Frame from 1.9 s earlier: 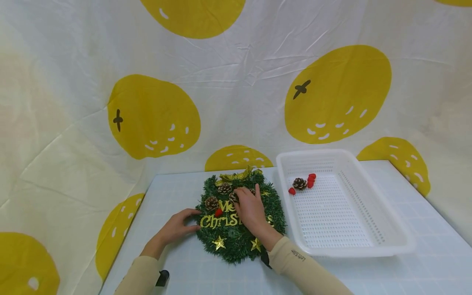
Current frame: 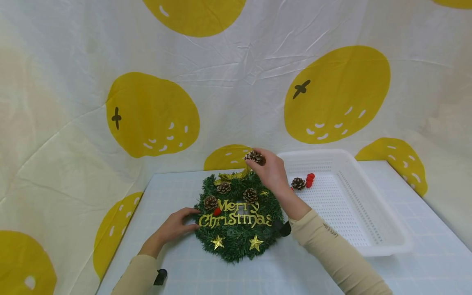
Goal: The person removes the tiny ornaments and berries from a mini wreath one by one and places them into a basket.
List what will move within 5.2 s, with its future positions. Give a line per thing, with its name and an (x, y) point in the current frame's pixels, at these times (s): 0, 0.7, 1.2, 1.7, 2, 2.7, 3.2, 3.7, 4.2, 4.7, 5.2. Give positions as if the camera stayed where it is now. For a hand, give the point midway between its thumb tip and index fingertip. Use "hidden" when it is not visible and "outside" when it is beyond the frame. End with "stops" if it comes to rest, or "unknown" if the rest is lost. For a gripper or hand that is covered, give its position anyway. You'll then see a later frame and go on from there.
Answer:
brown pine cone: (255, 158) (272, 152) (290, 152) (308, 156) (315, 162) (320, 169) (321, 172) (322, 180) stops
right hand: (248, 155) (267, 150) (286, 149) (306, 155) (314, 161) (320, 169) (323, 174) (323, 172) (309, 163) (276, 164) (245, 177)

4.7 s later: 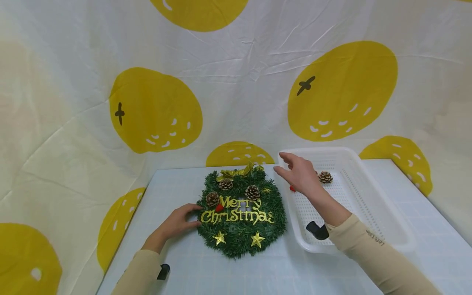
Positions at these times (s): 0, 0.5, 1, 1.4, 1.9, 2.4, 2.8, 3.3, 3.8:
right hand: (278, 161) (247, 174) (226, 187) (218, 191) (217, 198) (215, 204) (214, 208) (214, 209) (216, 213)

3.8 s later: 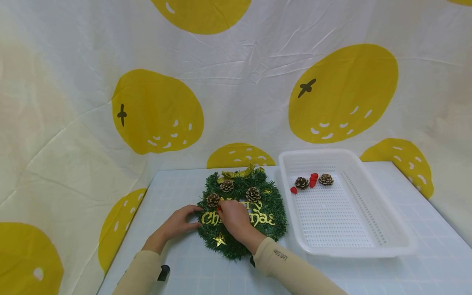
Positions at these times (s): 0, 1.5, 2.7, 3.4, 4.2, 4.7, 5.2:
small red berry: (219, 207) (223, 204) (235, 175) (242, 166) (272, 147) (295, 153) (308, 162)
right hand: (217, 214) (219, 205) (230, 177) (238, 166) (271, 146) (294, 151) (307, 162)

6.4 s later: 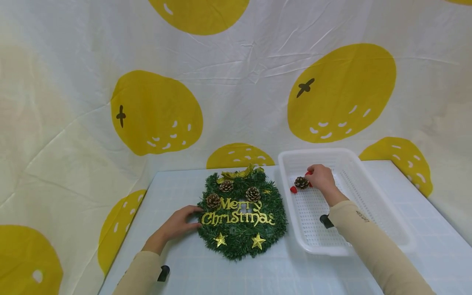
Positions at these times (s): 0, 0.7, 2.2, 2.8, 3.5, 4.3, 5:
right hand: (309, 174) (301, 163) (247, 168) (244, 178) (245, 188) (249, 193) (249, 192)

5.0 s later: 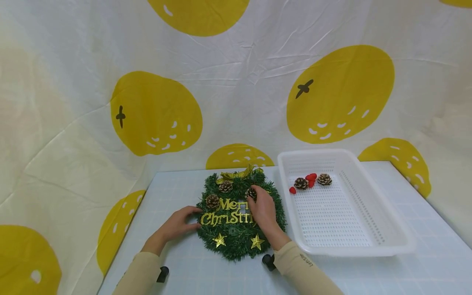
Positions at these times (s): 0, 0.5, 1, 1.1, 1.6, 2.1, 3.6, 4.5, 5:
brown pine cone: (251, 193) (250, 193) (247, 189) (246, 188) (245, 173) (257, 157) (288, 152) (309, 158) (310, 165)
right hand: (249, 193) (246, 191) (242, 186) (242, 184) (241, 170) (251, 155) (284, 148) (309, 156) (310, 164)

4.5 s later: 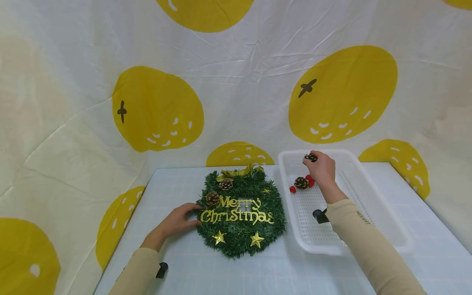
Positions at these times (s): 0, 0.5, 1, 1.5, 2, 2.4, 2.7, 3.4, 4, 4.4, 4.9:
brown pine cone: (310, 157) (311, 165) (310, 168) (306, 171) stops
right hand: (310, 156) (311, 163) (311, 165) (303, 156) (281, 149) (263, 150) (252, 154) (225, 169) (211, 183) (209, 191) (209, 198)

